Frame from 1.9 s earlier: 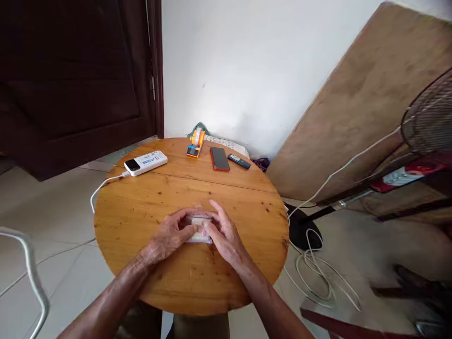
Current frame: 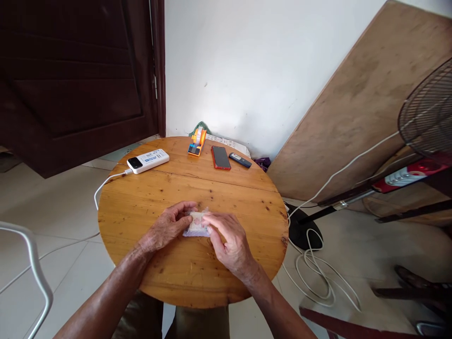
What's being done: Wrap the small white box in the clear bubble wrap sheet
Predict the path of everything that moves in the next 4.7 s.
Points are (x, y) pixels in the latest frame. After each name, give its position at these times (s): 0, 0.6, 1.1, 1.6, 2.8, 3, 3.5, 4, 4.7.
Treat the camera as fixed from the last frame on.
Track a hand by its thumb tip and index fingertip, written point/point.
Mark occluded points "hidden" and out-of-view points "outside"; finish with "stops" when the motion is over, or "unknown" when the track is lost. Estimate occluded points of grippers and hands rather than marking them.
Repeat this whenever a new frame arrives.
left hand: (196, 217)/(197, 206) (196, 216)/(196, 205) (196, 217)/(197, 205) (196, 216)/(198, 205) (194, 217)/(195, 206) (194, 217)/(195, 205) (194, 218)/(196, 206) (192, 215)/(192, 200) (184, 208)/(181, 196)
right hand: (212, 227)/(199, 218) (203, 230)/(202, 205) (206, 230)/(199, 211) (207, 210)/(200, 214) (215, 237)/(204, 230) (210, 236)/(203, 221) (204, 238)/(200, 217) (203, 226)/(198, 200) (207, 227)/(208, 200)

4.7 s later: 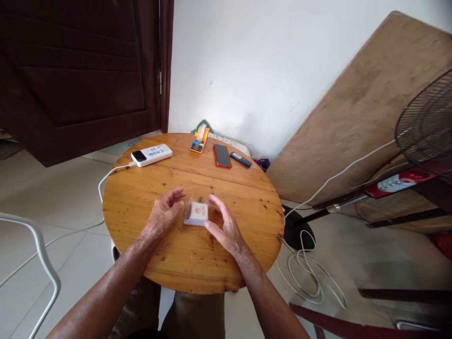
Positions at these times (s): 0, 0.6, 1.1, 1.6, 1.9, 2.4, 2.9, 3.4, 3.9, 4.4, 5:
small white box: (198, 213) (199, 216) (199, 216) (200, 220) (202, 220) (203, 222) hidden hidden hidden hidden (207, 217)
clear bubble wrap sheet: (196, 214) (198, 217) (198, 218) (199, 222) (202, 222) (204, 216) (205, 207) (208, 205) (205, 207) (206, 207) (209, 205)
left hand: (187, 202)/(184, 190) (194, 212)/(195, 197) (194, 211)/(193, 194) (198, 216)/(199, 199) (200, 216)/(198, 199) (201, 227)/(198, 192) (201, 226)/(199, 190) (205, 237)/(206, 210) (205, 226)/(205, 203) (202, 212)/(202, 201) unknown
right hand: (208, 222)/(210, 196) (205, 226)/(207, 200) (203, 225)/(204, 209) (207, 218)/(205, 219) (210, 214)/(208, 220) (216, 193)/(215, 197) (216, 172)/(214, 174) (221, 160)/(218, 163) (203, 187)/(213, 192) (221, 193)/(219, 201) (231, 194)/(229, 202)

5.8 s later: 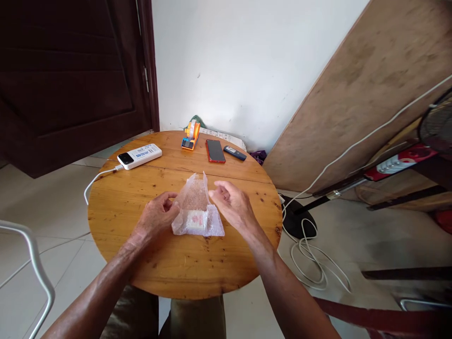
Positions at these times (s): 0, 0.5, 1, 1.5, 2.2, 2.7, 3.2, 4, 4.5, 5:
small white box: (196, 221) (196, 221) (196, 221) (196, 221) (241, 207) (250, 212) (250, 212) (240, 206) (196, 214) (196, 215)
clear bubble wrap sheet: (196, 207) (198, 202) (199, 201) (194, 218) stops
left hand: (177, 207)/(180, 199) (167, 203)/(168, 190) (174, 196)/(173, 183) (170, 233)/(171, 232) (193, 248)/(195, 215) (195, 246)/(195, 214) (196, 248)/(193, 216) (191, 239)/(192, 214) (190, 238)/(184, 204) (186, 234)/(184, 203)
right hand: (209, 193)/(210, 186) (226, 193)/(222, 179) (225, 189)/(223, 178) (211, 241)/(206, 249) (241, 212)/(241, 190) (208, 222)/(199, 204) (214, 215)/(208, 205) (238, 215)/(242, 196) (201, 226)/(197, 200) (203, 225)/(199, 202)

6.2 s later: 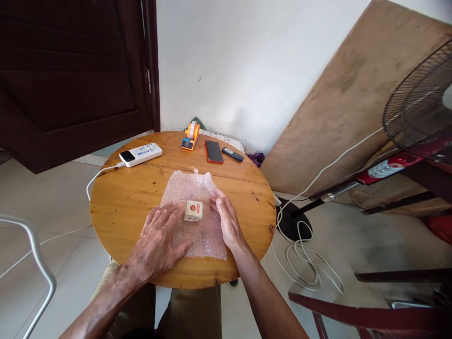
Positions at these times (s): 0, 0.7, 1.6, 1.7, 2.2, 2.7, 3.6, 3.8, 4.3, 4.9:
clear bubble wrap sheet: (195, 215) (195, 206) (194, 198) (195, 198) (193, 199) (192, 197) (185, 198) (184, 198) (185, 196) (196, 191)
left hand: (185, 237)/(187, 208) (179, 228)/(185, 230) (189, 206)/(185, 209) (189, 206)/(185, 210) (189, 207)/(189, 201) (187, 207)/(190, 201) (162, 208)/(161, 203) (166, 210)/(159, 203) (179, 208)/(178, 209) (193, 215)/(199, 216)
right hand: (219, 198)/(213, 188) (226, 196)/(213, 191) (210, 207)/(209, 200) (210, 207)/(209, 200) (210, 208)/(212, 198) (212, 209)/(204, 203) (195, 216)/(187, 207) (200, 219)/(184, 209) (197, 220)/(186, 212) (200, 217)/(191, 192)

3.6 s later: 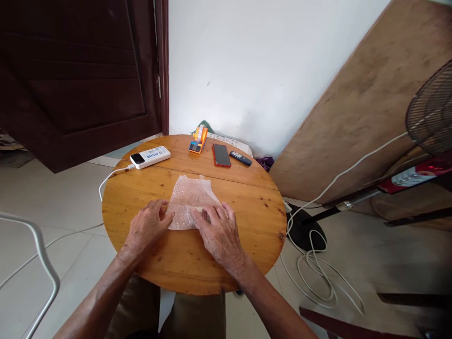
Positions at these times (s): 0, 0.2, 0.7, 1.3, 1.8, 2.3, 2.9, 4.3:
clear bubble wrap sheet: (192, 202) (191, 202) (192, 200) (203, 195) (209, 206) (211, 205) (210, 204) (203, 202)
left hand: (169, 211)/(168, 205) (173, 213)/(166, 205) (185, 211)/(185, 213) (199, 220)/(205, 221) (200, 218)/(202, 223) (202, 217)/(204, 221) (201, 218)/(203, 223) (196, 218)/(204, 202)
right hand: (202, 221)/(193, 211) (207, 223)/(191, 213) (204, 225)/(193, 215) (207, 222)/(198, 196) (232, 216)/(231, 201) (226, 215)/(221, 205) (219, 214)/(225, 219) (214, 213)/(212, 190)

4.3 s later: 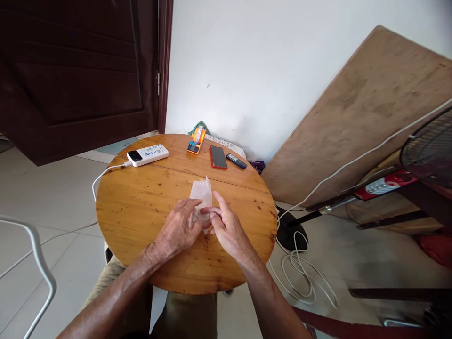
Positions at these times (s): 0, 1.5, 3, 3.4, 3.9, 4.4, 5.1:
clear bubble wrap sheet: (202, 202) (202, 201) (201, 199) (201, 199) (200, 210) (201, 220) (200, 222)
left hand: (195, 219)/(203, 203) (200, 217)/(206, 218) (199, 219)/(205, 220) (198, 217)/(202, 218) (196, 216)/(191, 197) (192, 223)/(199, 210) (198, 223)/(205, 213)
right hand: (212, 214)/(210, 191) (215, 190)/(213, 195) (200, 183)/(201, 187) (200, 179)/(203, 184) (206, 201)/(202, 201) (205, 227)/(197, 226) (208, 219)/(200, 216)

